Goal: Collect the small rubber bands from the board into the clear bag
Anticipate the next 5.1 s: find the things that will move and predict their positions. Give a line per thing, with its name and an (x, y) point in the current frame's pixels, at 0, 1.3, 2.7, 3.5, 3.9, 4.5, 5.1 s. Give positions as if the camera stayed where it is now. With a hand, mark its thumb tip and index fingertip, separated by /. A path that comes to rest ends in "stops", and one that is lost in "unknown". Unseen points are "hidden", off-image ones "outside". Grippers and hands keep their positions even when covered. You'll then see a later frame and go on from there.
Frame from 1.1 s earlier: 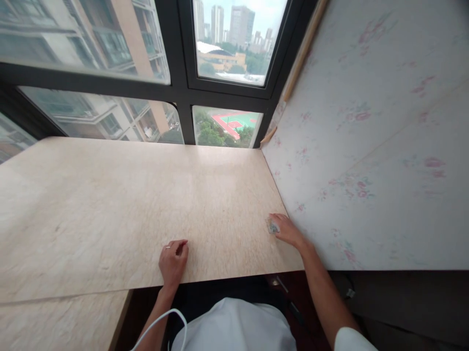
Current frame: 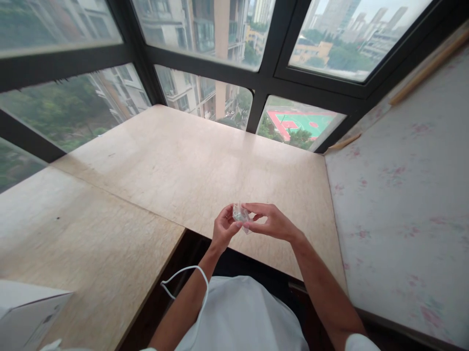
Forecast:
small clear plastic bag: (240, 214) (162, 195) (177, 183) (306, 234) stops
small crumpled white paper: hidden (265, 230) (262, 233) (331, 226) (316, 212) (306, 207) (306, 207)
bunch of small colored rubber bands: (240, 214) (165, 196) (179, 187) (185, 186) stops
left hand: (241, 221)/(237, 205) (151, 196)/(164, 186) (174, 180)/(166, 175) (308, 243)/(305, 221) (302, 240)/(303, 221) (301, 237)/(299, 217) (226, 203)/(225, 193)
right hand: (246, 225)/(238, 208) (266, 225)/(261, 223) (265, 226)/(259, 226) (338, 222)/(330, 218) (313, 210)/(315, 205) (318, 216)/(317, 208) (278, 236)/(274, 231)

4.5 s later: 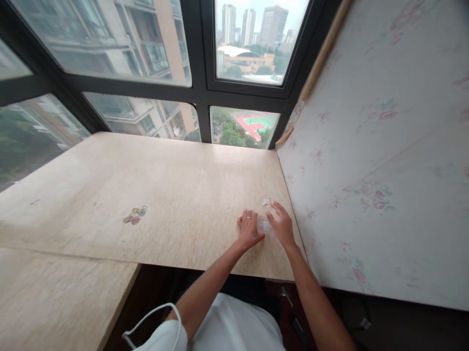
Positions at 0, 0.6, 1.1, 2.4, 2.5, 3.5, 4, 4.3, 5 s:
bunch of small colored rubber bands: (135, 215) (135, 215) hidden (132, 219) (131, 220) (142, 213) (144, 211) (146, 209) (141, 213)
left hand: (263, 236)/(259, 216) (180, 224)/(177, 213) (148, 208)/(142, 210) (127, 224)/(131, 212) (131, 224)/(128, 215) (125, 213)/(126, 207) (145, 213)/(143, 206) (142, 210)/(148, 208) (120, 214)/(124, 209)
right hand: (269, 212)/(268, 204) (235, 243)/(233, 238) (208, 245)/(206, 244) stops

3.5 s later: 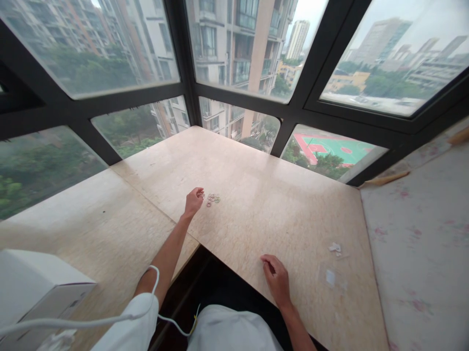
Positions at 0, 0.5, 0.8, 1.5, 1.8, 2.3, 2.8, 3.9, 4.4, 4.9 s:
left hand: (203, 195)/(204, 190) (215, 201)/(214, 194) (213, 197)/(217, 197) (200, 194)/(203, 191) (198, 197)/(199, 194) (189, 202)/(191, 196) (209, 204)/(212, 200) (213, 205)/(214, 200) (211, 198)/(212, 200) (192, 201)/(194, 197)

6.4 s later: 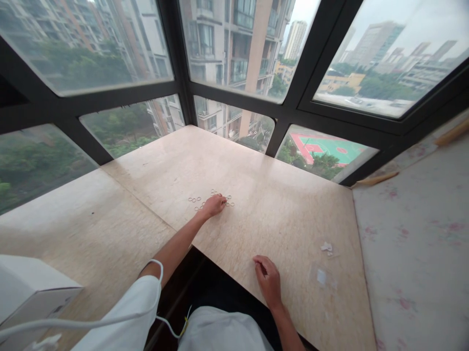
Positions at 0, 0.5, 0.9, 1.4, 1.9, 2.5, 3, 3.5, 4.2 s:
left hand: (223, 204)/(226, 204) (209, 193)/(211, 192) (217, 200)/(217, 199) (219, 197)/(218, 198) (225, 191)/(225, 190) (226, 200)/(227, 201) (230, 203)/(231, 202) (221, 198)/(222, 198) (231, 193)/(232, 193)

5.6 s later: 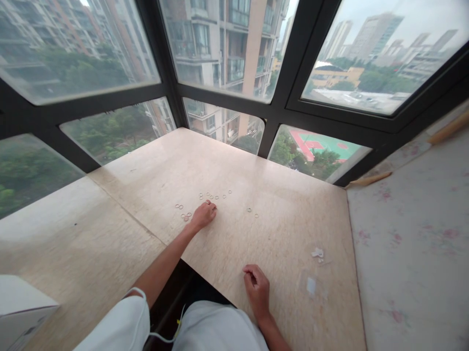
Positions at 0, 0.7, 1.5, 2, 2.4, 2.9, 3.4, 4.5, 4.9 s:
left hand: (215, 212)/(217, 210) (182, 212)/(181, 208) (192, 227)/(194, 222) (179, 222)/(182, 219) (171, 225)/(173, 220) (176, 231)/(179, 224) (204, 219)/(204, 216) (200, 224)/(201, 224) (184, 217)/(189, 215)
right hand: (249, 274)/(243, 273) (255, 232)/(255, 225) (252, 215)/(252, 209) (249, 212)/(250, 212) (247, 214)/(248, 215) (242, 227)/(241, 227) (243, 254)/(242, 253) stops

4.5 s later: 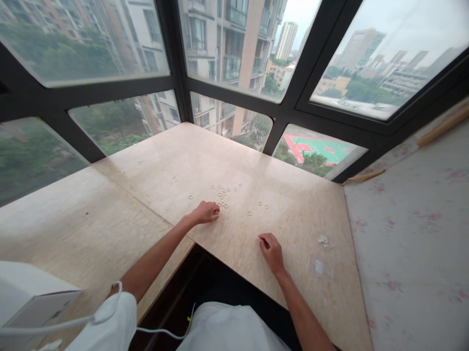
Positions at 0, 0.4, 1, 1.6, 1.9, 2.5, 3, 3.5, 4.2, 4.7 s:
left hand: (216, 213)/(217, 213) (200, 207)/(204, 205) (190, 196)/(191, 196) (220, 193)/(221, 191) (235, 194)/(236, 193) (227, 213)/(229, 213) (226, 218)/(228, 214) (229, 202)/(229, 199) (226, 204)/(226, 197) (211, 200)/(210, 199)

